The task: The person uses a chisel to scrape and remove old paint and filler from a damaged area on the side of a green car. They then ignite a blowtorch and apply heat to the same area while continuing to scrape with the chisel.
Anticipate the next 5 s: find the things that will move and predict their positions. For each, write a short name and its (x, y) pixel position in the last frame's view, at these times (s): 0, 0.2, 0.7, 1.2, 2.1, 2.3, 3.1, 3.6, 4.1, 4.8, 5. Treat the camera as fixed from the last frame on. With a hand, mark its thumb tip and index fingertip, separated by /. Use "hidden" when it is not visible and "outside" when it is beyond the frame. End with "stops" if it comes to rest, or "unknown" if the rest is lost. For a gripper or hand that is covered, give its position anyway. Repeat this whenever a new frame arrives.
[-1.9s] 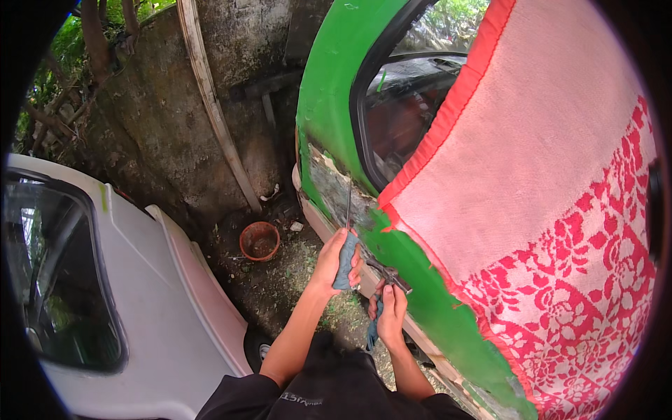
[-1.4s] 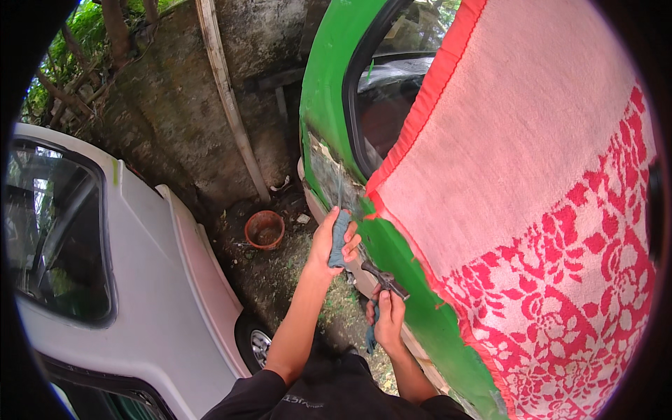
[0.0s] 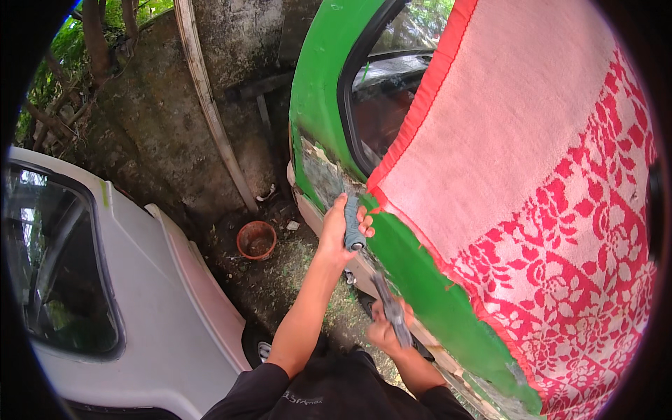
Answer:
metal hammer with wrapped handle: (387, 313) (370, 284) (404, 318) (385, 279) (406, 310) (394, 278) (407, 306) (384, 274) (410, 304) (408, 302) (397, 287)
right hand: (374, 307)/(378, 307) (367, 287)/(375, 287) (386, 299)/(385, 298) (376, 280)/(381, 284) (381, 287)/(383, 282) (386, 281)/(387, 281) (407, 303)/(393, 302) (377, 276)/(376, 278) (388, 285)/(385, 290) stops

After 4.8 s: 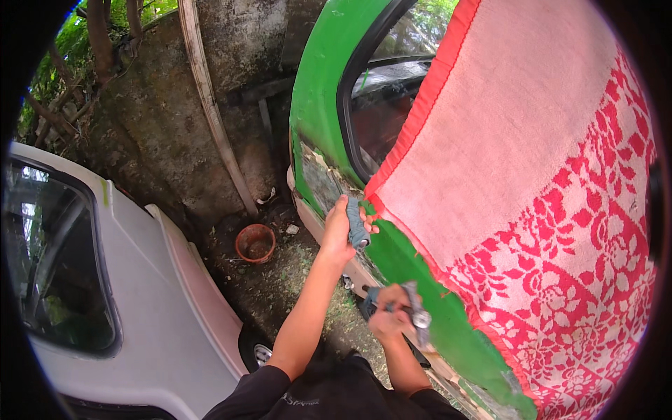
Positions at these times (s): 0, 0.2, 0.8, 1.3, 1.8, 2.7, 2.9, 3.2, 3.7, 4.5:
chisel with blue-grey wrapped handle: (351, 202) (345, 200) (344, 204) (348, 201) (349, 201) (338, 217) (337, 215) (333, 211) (324, 282) (323, 276)
metal hammer with wrapped handle: (401, 310) (390, 294) (383, 282) (383, 303) (390, 296) (371, 290) (373, 294) (371, 298) (345, 286) (306, 265)
left hand: (341, 196)/(356, 209) (337, 197)/(351, 208) (336, 197)/(350, 210) (338, 196)/(353, 208) (341, 196)/(356, 208) (330, 208)/(342, 226) (329, 205)/(340, 222) (325, 197)/(331, 218) (318, 266)/(331, 277) (316, 264)/(311, 258)
right hand: (385, 290)/(378, 302) (382, 291)/(376, 298) (371, 280)/(371, 289) (370, 279)/(370, 281) (376, 288)/(373, 295) (371, 285)/(360, 296) (364, 292)/(359, 299) (367, 295)/(358, 304) (348, 274)/(344, 276) (314, 290)/(324, 280)

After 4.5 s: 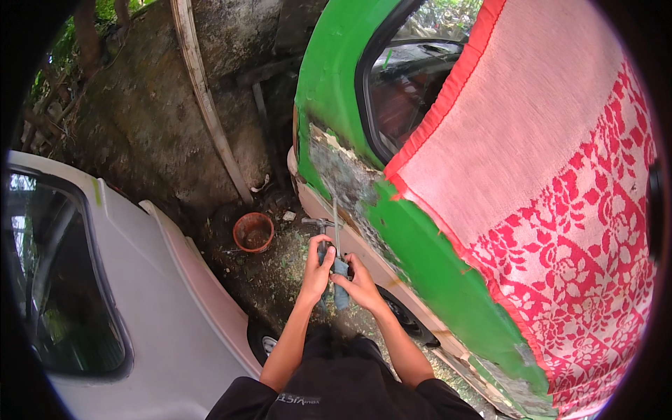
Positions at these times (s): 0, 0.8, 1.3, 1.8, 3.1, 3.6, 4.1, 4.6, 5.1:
chisel with blue-grey wrapped handle: (339, 260) (361, 216) (353, 202) (361, 217) (360, 206) (354, 204) (359, 205) (363, 218) (354, 209)
metal hammer with wrapped handle: (322, 250) (336, 212) (327, 190) (335, 210) (331, 196) (325, 191) (329, 190) (335, 197) (327, 185)
left hand: (333, 248)/(327, 242) (355, 199)/(351, 188) (348, 183)/(344, 175) (353, 194)/(349, 188) (351, 184)/(347, 180) (349, 180)/(348, 174) (350, 177)/(350, 172) (356, 185)/(357, 179) (349, 176)/(350, 171)
right hand: (332, 275)/(340, 264) (360, 228)/(364, 203) (357, 210)/(355, 192) (365, 220)/(360, 204) (362, 219)/(360, 202) (357, 217)/(356, 202) (359, 220)/(359, 201) (358, 233)/(363, 213) (349, 225)/(356, 203)

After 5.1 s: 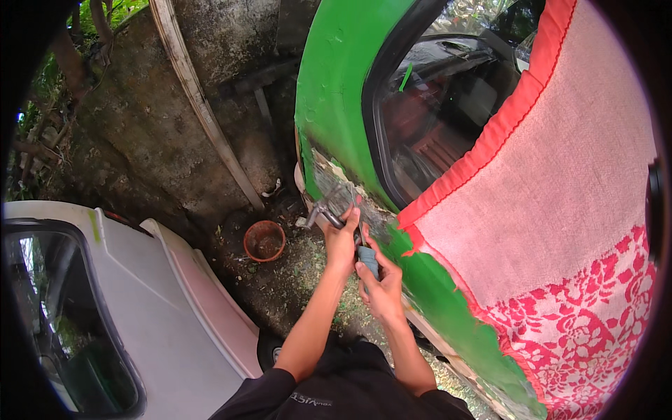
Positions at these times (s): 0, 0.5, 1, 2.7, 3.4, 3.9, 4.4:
chisel with blue-grey wrapped handle: (364, 249) (369, 256) (373, 245) (375, 259) (346, 213) (370, 251) (358, 246)
metal hammer with wrapped handle: (335, 220) (337, 232) (340, 232) (342, 236) (312, 202) (339, 235) (328, 229)
left hand: (360, 211)/(362, 203) (362, 220)/(370, 220) (363, 217)/(372, 222) (368, 226)/(374, 232) (341, 193)/(349, 197) (361, 221)/(367, 224) (350, 216)/(358, 222)
right hand: (359, 268)/(368, 241) (364, 273)/(372, 245) (373, 264)/(375, 237) (369, 277)/(376, 247) (350, 241)/(354, 214) (370, 266)/(368, 243) (352, 265)/(359, 238)

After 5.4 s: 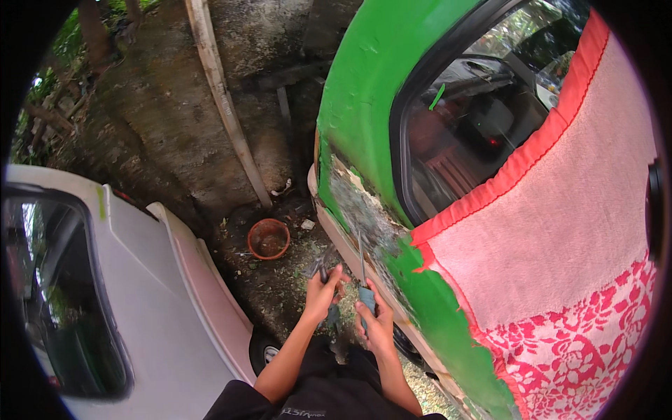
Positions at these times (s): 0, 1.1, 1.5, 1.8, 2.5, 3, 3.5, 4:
chisel with blue-grey wrapped handle: (364, 288) (377, 413) outside outside outside outside outside outside
metal hammer with wrapped handle: (327, 283) outside outside outside outside outside outside outside
left hand: (340, 266)/(346, 279) outside outside outside outside outside outside outside
right hand: (358, 304)/(367, 281) (379, 415)/(373, 394) outside outside outside outside outside outside

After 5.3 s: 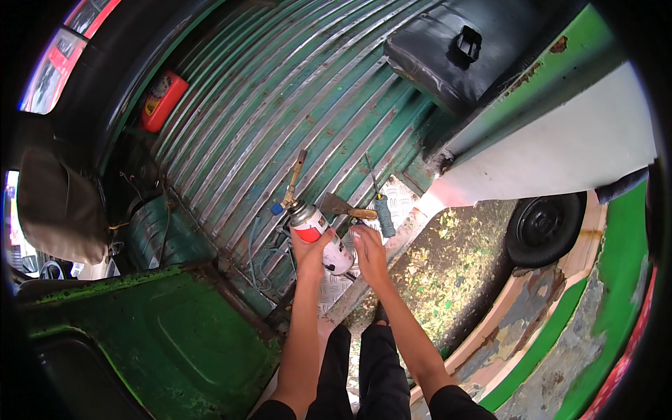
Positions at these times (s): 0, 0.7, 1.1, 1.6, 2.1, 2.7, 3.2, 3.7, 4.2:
blowtorch on red and white gas canister: (308, 224) (372, 262) (534, 308) (568, 318) (581, 311) (577, 312) (566, 316) (560, 314) (546, 326)
small blue lighter: (358, 228) (432, 276) (560, 341) hidden hidden hidden hidden hidden (585, 333)
left hand: (332, 231)/(308, 217) (395, 282)/(367, 246) (523, 326)/(526, 286) (549, 325)/(571, 291) (559, 317)/(585, 283) (553, 324)/(578, 284) (541, 328)/(566, 289) (536, 327)/(560, 287) (528, 344)/(546, 299)
right hand: (351, 242)/(352, 227) (422, 276)/(427, 263) (552, 328)/(554, 327) (592, 329)/(586, 330) (600, 318)/(592, 325) (584, 321)/(593, 317) (585, 323)/(582, 325) (575, 325)/(584, 322) (583, 325)/(575, 326)

